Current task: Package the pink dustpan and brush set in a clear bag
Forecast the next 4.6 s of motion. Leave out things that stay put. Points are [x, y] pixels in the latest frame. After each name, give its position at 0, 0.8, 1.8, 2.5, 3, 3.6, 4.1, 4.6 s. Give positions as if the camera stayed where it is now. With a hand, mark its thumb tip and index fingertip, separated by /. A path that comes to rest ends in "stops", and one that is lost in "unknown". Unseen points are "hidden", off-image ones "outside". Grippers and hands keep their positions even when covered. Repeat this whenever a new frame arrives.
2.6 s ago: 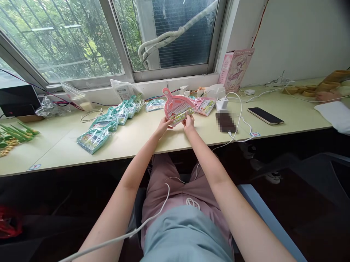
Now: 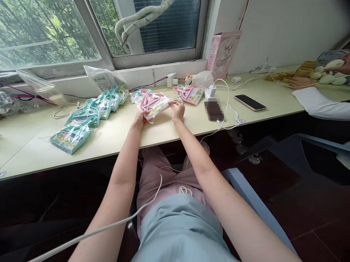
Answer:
pink dustpan and brush set: [154, 104] [161, 106] [166, 101] [164, 104] stops
left hand: [151, 113]/[150, 107] [156, 115]/[153, 104] [162, 119]/[155, 99] [161, 116]/[159, 108] [157, 108]/[156, 112] [156, 108]/[155, 111] [156, 110]/[148, 101] [153, 107]/[153, 110]
right hand: [170, 101]/[170, 102] [173, 102]/[173, 104] [178, 104]/[178, 107] [176, 105]/[176, 107] [174, 105]/[175, 108] [173, 105]/[175, 109] [173, 104]/[174, 108] [175, 101]/[173, 105]

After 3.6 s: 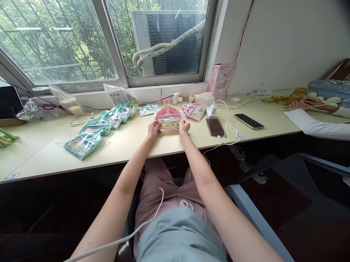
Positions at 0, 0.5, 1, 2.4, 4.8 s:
pink dustpan and brush set: [168, 118] [168, 117] [168, 119] [165, 116] [197, 109]
left hand: [163, 122]/[161, 125] [162, 123]/[156, 116] [160, 121]/[159, 123] [160, 119]/[155, 120] [161, 119]/[161, 122]
right hand: [178, 120]/[180, 123] [178, 119]/[178, 122] [180, 117]/[178, 120] [178, 115]/[176, 121] [209, 101]/[207, 101]

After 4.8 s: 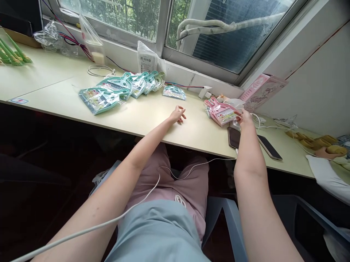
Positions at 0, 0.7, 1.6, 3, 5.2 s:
teal dustpan and brush set: [174, 92] [174, 92] [171, 113] [194, 108] [189, 102]
left hand: [186, 107]/[184, 110] [179, 109]/[180, 106] [160, 117]/[158, 102] [183, 111]/[181, 105] [182, 102]/[180, 99]
right hand: [241, 109]/[238, 109] [193, 115]/[192, 112] [198, 120]/[200, 116] [195, 120]/[194, 113] [196, 118]/[190, 112]

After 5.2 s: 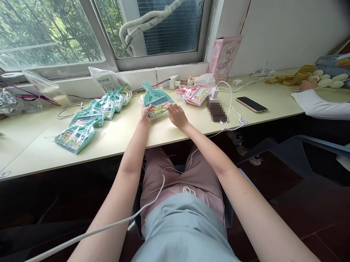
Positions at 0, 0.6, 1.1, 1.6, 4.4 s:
teal dustpan and brush set: [157, 101] [164, 99] [168, 98] [170, 100] [177, 106]
left hand: [153, 103]/[151, 101] [157, 99]/[155, 98] [159, 99]/[164, 100] [159, 99]/[166, 102] [161, 104]/[161, 104]
right hand: [171, 111]/[164, 109] [173, 110]/[173, 109] [176, 105]/[180, 102] [175, 103]/[182, 100] [186, 103]/[188, 99]

